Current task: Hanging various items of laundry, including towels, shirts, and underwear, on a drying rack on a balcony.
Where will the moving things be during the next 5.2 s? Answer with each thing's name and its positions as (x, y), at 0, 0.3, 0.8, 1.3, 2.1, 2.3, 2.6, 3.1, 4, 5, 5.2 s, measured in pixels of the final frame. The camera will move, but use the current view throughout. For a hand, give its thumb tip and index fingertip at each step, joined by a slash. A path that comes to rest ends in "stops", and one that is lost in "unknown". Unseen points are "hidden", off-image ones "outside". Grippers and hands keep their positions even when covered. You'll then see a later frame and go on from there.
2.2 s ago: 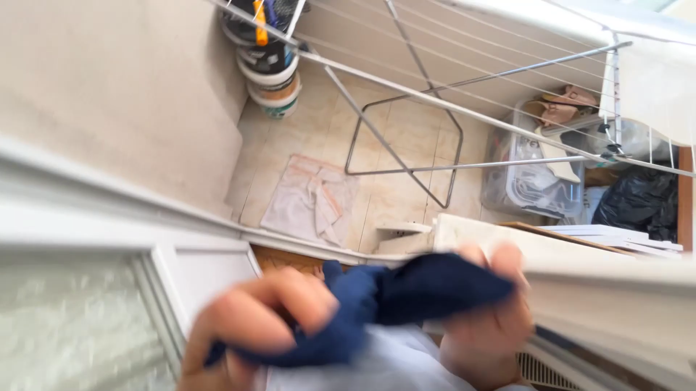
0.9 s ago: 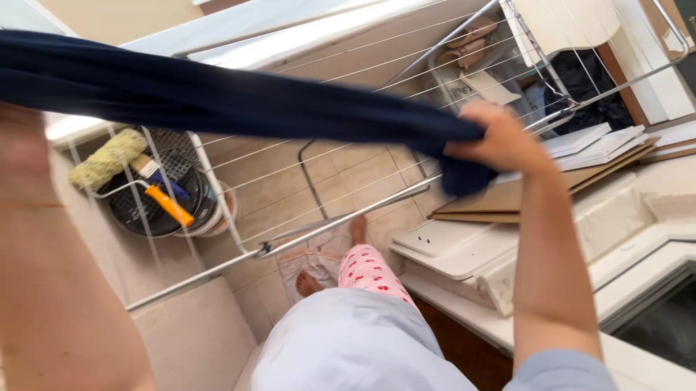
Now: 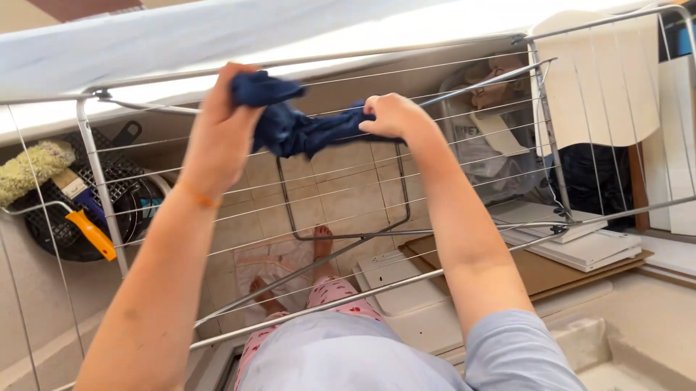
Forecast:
navy blue shirt: (291, 125) (343, 107) (302, 126) (323, 74) (319, 143) (324, 133) (325, 121) (413, 110) (391, 111) stops
metal drying rack: (326, 185) (326, 185) (326, 185) (326, 185) (326, 185) (326, 185) (326, 185) (326, 185) (326, 185) (401, 164) (413, 166)
left hand: (264, 96)/(263, 77) (346, 105)/(343, 80) (138, 117)/(143, 117) (195, 80)/(197, 70) (241, 132)/(233, 129) (216, 137)/(211, 126) (205, 139)/(204, 138) (303, 121)/(304, 117) (319, 185)/(316, 164) (495, 67)/(496, 64) (523, 65)/(516, 62)
right hand: (361, 134)/(367, 107) (344, 138)/(331, 69) (500, 71)/(502, 74) (460, 51)/(456, 43) (386, 112)/(397, 95) (427, 102)/(437, 90) (430, 100)/(434, 102) (525, 87)/(527, 89) (465, 226)/(476, 218) (541, 70)/(534, 83) (552, 63)/(541, 87)

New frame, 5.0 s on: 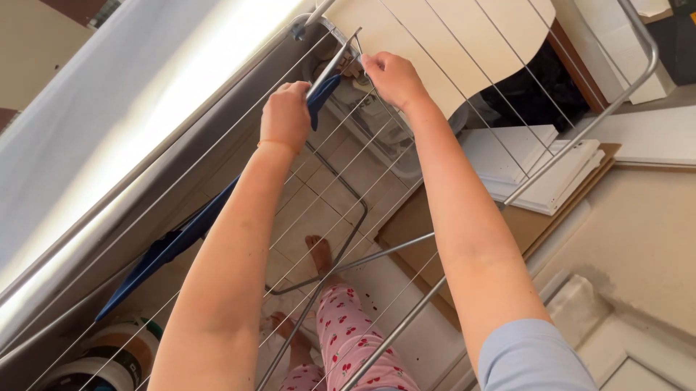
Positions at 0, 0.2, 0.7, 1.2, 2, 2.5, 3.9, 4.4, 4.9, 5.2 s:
metal drying rack: (299, 223) (312, 222) (319, 222) (318, 223) (294, 231) (245, 263) stops
left hand: (306, 93)/(307, 86) (337, 70)/(333, 62) (354, 48)/(348, 51) (349, 47)/(340, 55) (313, 134)/(292, 106) outside outside outside outside outside
right hand: (366, 58)/(373, 71) (370, 49)/(379, 79) (376, 59)/(411, 81) (367, 87)/(417, 88) (367, 87)/(403, 77) (384, 328)/(404, 312) outside outside outside outside

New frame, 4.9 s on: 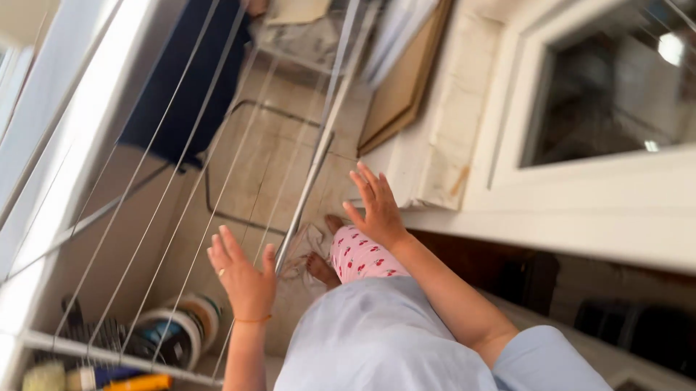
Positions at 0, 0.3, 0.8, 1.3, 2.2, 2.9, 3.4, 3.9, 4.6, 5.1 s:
black garment: hidden hidden hidden hidden (665, 328) outside outside outside outside outside
left hand: (271, 246)/(221, 228) (372, 238)/(347, 199) (577, 306)/(585, 294) outside outside outside outside outside outside/(694, 348) outside
right hand: (346, 203)/(353, 169) (401, 223)/(417, 193) (542, 293)/(530, 282) outside (662, 327)/(660, 340) outside outside outside outside outside

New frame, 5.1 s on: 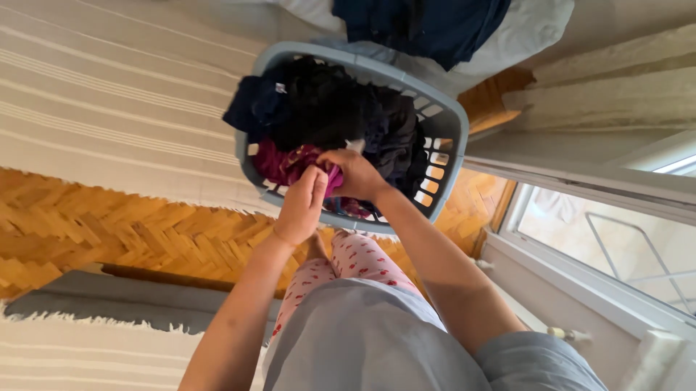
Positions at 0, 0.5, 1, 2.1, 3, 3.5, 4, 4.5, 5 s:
magenta towel: (299, 166) (269, 201) (121, 290) outside outside outside outside outside (662, 382)
left hand: (322, 176)/(321, 182) (144, 280)/(194, 253) (319, 287)/(270, 193) outside outside outside outside outside outside
right hand: (326, 195)/(319, 163) (327, 188)/(326, 167) (223, 386)/outside outside outside outside outside outside outside

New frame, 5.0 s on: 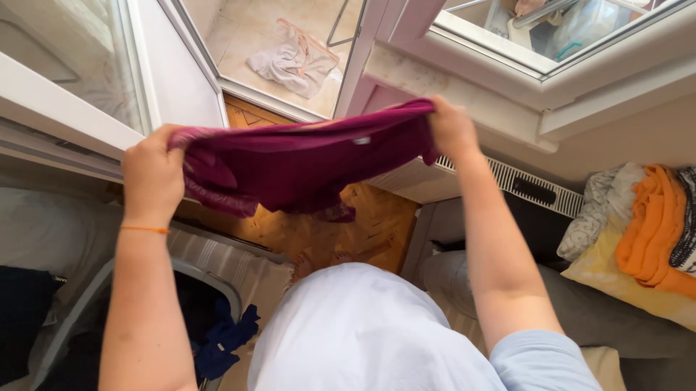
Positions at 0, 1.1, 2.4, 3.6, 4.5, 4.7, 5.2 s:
magenta towel: (310, 161) (277, 90) outside outside outside outside outside
left hand: (196, 137)/(195, 130) (224, 81)/(193, 42) outside outside outside outside outside
right hand: (430, 106)/(426, 101) (329, 65)/(334, 44) outside outside outside outside outside

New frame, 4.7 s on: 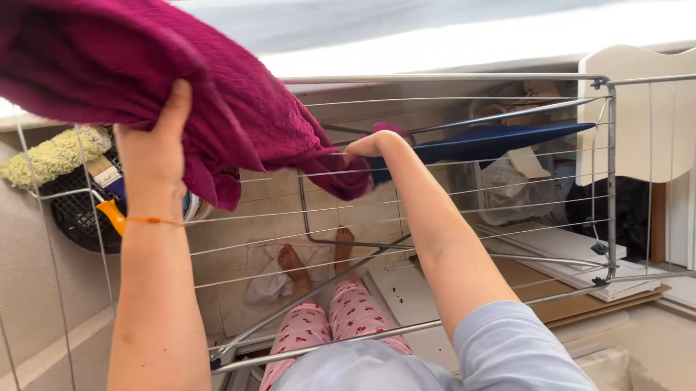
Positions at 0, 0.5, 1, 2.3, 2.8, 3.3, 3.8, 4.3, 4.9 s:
magenta towel: (201, 98) (304, 69) (299, 104) (380, 44) (391, 31) (369, 110) (365, 113) (372, 99) (382, 97)
left hand: (183, 87)/(152, 71) (310, 99)/(264, 63) outside (2, 49)/(6, 24) outside (250, 81)/(229, 90) (272, 84)/(267, 90) (177, 94)/(164, 101) (197, 99)/(177, 95)
right hand: (344, 161)/(343, 170) (336, 148)/(355, 26) (300, 155)/outside unknown

